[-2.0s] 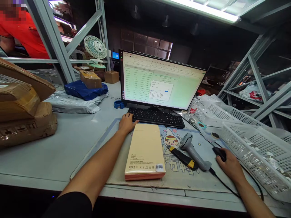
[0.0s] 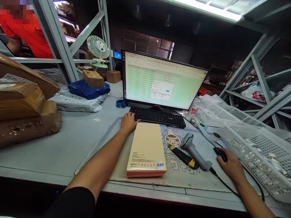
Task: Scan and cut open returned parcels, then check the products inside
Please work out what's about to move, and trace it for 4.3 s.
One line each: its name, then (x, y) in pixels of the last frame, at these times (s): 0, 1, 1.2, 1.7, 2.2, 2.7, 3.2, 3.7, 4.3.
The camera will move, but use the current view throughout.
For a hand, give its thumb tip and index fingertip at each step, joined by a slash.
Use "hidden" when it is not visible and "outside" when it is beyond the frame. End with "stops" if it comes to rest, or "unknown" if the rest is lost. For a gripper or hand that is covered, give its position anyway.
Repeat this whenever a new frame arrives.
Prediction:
left hand: (138, 119)/(135, 114) (139, 124)/(140, 115) (140, 124)/(141, 115) (140, 124)/(140, 115) stops

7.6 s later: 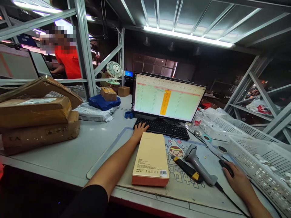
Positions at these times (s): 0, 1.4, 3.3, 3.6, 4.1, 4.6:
yellow and orange product box: (151, 159) (157, 161) hidden hidden hidden hidden
black computer mouse: (226, 168) hidden hidden hidden hidden (236, 176)
left hand: (150, 132)/(149, 126) (144, 186)/(153, 174) unknown
right hand: (224, 168)/(223, 162) (220, 157)/(217, 150) (192, 200)/(187, 192) unknown

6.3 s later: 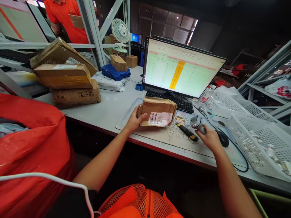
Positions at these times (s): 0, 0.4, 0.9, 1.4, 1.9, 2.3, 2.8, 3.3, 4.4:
taped brown cardboard parcel: (157, 112) (163, 120) (172, 122) (172, 124) (170, 117) (168, 119) (168, 121) (169, 121) (149, 113)
gray barcode scanner: (198, 125) (204, 138) (204, 138) (204, 138) (204, 138) (199, 130) (211, 145) (208, 140) hidden
left hand: (147, 113)/(143, 104) (160, 113)/(160, 102) (165, 119)/(160, 105) (163, 120)/(161, 110) (162, 113)/(158, 101) (165, 117)/(159, 104) (166, 123)/(161, 107) (165, 123)/(160, 108) (143, 126)/(131, 110)
right hand: (195, 131)/(198, 126) (188, 121)/(192, 108) (178, 113)/(183, 103) (179, 115)/(181, 103) (196, 114)/(198, 106) (200, 138)/(202, 130) (210, 156)/(211, 158) (206, 149)/(204, 146) (184, 111)/(182, 107)

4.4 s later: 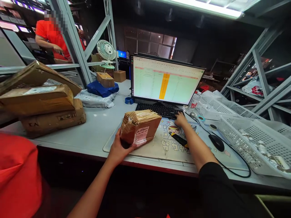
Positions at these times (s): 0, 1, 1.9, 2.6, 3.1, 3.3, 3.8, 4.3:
taped brown cardboard parcel: (141, 128) (147, 136) (149, 133) (149, 124) (157, 129) (156, 131) (155, 131) (144, 130)
black and yellow utility knife: (180, 140) (181, 143) (178, 148) (180, 151) (191, 142) (180, 144) (179, 158) (167, 134)
left hand: (135, 144)/(121, 127) (134, 146)/(139, 138) (134, 138)/(143, 122) (140, 134)/(132, 115) (153, 138)/(152, 124) (151, 138)/(151, 125) (153, 138)/(150, 126) (138, 140)/(130, 125)
right hand: (177, 120)/(175, 116) (184, 142)/(181, 136) (176, 140)/(169, 134) (178, 140)/(173, 133) (191, 133)/(185, 122) (180, 136)/(172, 125) (183, 152)/(174, 140) (171, 133)/(163, 126)

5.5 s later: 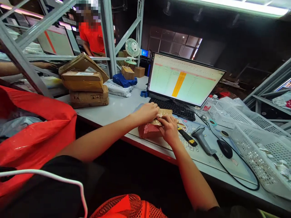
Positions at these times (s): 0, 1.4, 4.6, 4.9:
left hand: (157, 115)/(157, 112) (151, 98)/(155, 95) (145, 135)/(151, 130) (145, 136)/(149, 127)
right hand: (160, 125)/(156, 119) (162, 140)/(159, 146) unknown

